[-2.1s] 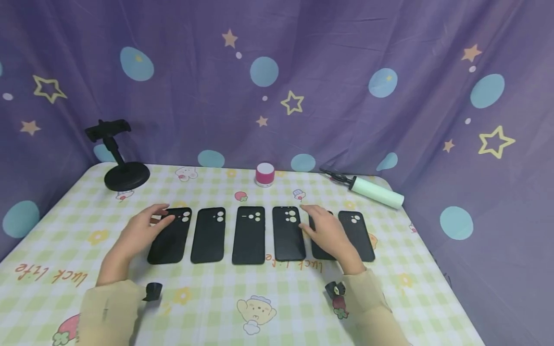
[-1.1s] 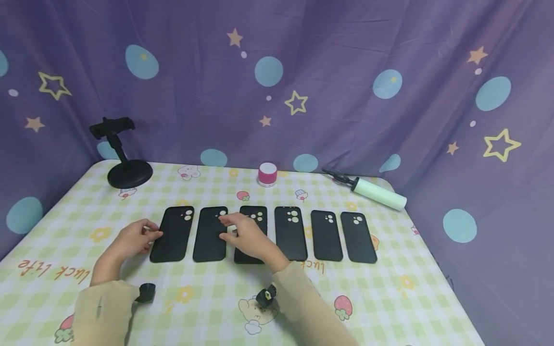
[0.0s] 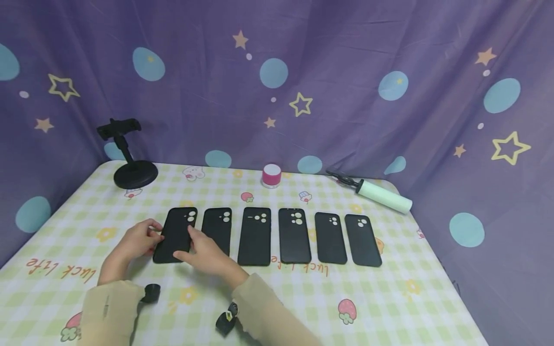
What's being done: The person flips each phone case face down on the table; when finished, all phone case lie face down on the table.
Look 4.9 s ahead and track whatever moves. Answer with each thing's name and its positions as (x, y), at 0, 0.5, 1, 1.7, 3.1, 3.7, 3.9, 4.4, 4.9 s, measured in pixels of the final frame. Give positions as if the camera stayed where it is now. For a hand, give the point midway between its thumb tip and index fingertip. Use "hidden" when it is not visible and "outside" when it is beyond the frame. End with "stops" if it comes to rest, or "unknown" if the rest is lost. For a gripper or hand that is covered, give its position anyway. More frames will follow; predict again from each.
left hand: (155, 234) (152, 231) (150, 227) (151, 225) (169, 226) (167, 234) (164, 234) stops
right hand: (176, 238) (172, 240) (167, 240) (163, 240) (170, 230) (173, 233) (173, 233) (179, 235) (180, 238)

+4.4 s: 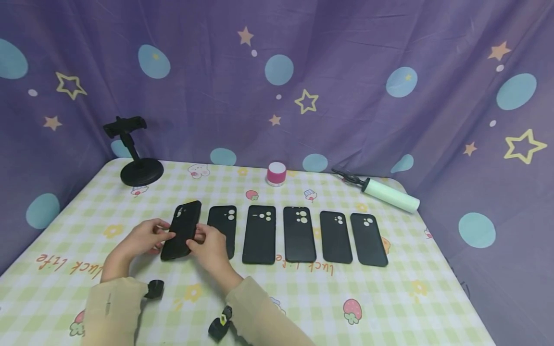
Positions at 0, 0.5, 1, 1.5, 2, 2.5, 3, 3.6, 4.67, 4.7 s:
left hand: (165, 231) (165, 232) (166, 229) (188, 219) (200, 222) (202, 224) (200, 220) (198, 217) (205, 212) (205, 212)
right hand: (184, 233) (186, 236) (197, 230) (216, 222) (225, 220) (224, 222) (225, 222) (217, 225) (211, 223) (211, 223)

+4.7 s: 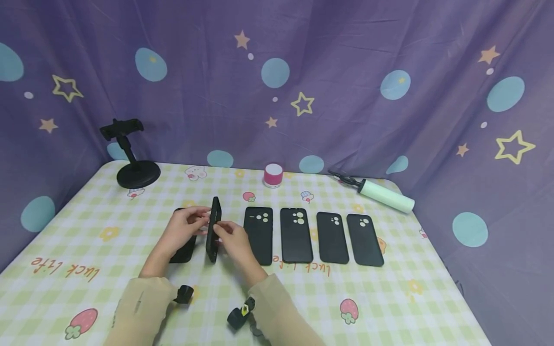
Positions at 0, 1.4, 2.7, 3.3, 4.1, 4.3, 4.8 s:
left hand: (202, 213) (203, 227) (213, 210) (234, 217) (239, 223) stops
right hand: (208, 224) (221, 224) (244, 219) (264, 221) stops

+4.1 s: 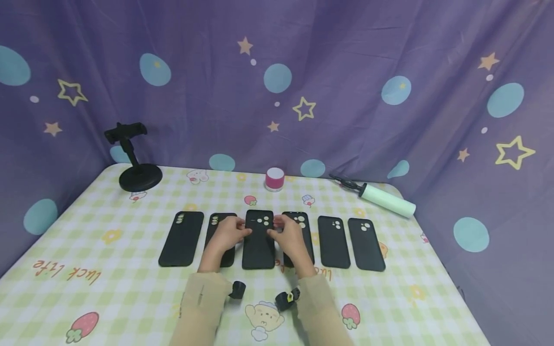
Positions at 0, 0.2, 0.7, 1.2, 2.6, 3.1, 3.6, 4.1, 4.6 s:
left hand: (241, 226) (242, 225) (242, 223) (241, 220) (248, 215) (251, 218) (252, 223) (246, 227) (241, 225)

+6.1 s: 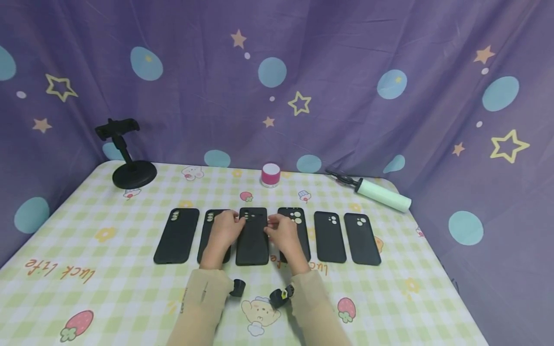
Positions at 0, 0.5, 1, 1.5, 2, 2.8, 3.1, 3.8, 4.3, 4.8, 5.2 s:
left hand: (234, 216) (240, 212) (255, 215) (267, 220) (277, 226) (273, 224) (272, 222) (276, 216) (277, 216) (281, 219) (283, 221)
right hand: (260, 224) (278, 216) (298, 215) (299, 220) (300, 222) (298, 217) (293, 215) (286, 214) stops

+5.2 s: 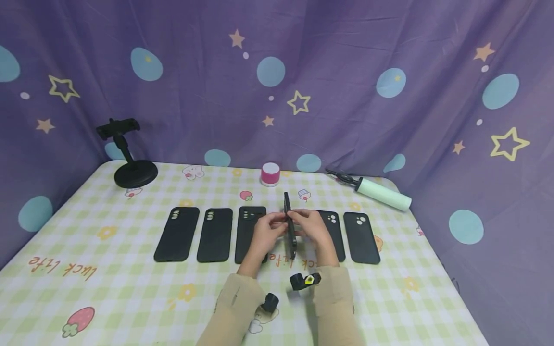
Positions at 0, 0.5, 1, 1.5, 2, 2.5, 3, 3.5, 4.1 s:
left hand: (282, 220) (278, 223) (277, 223) (277, 223) (275, 221) (275, 222) (278, 219) (303, 225) (312, 231)
right hand: (283, 211) (285, 211) (292, 215) (295, 221) (293, 224) (293, 226) (318, 216) (339, 224) (333, 227)

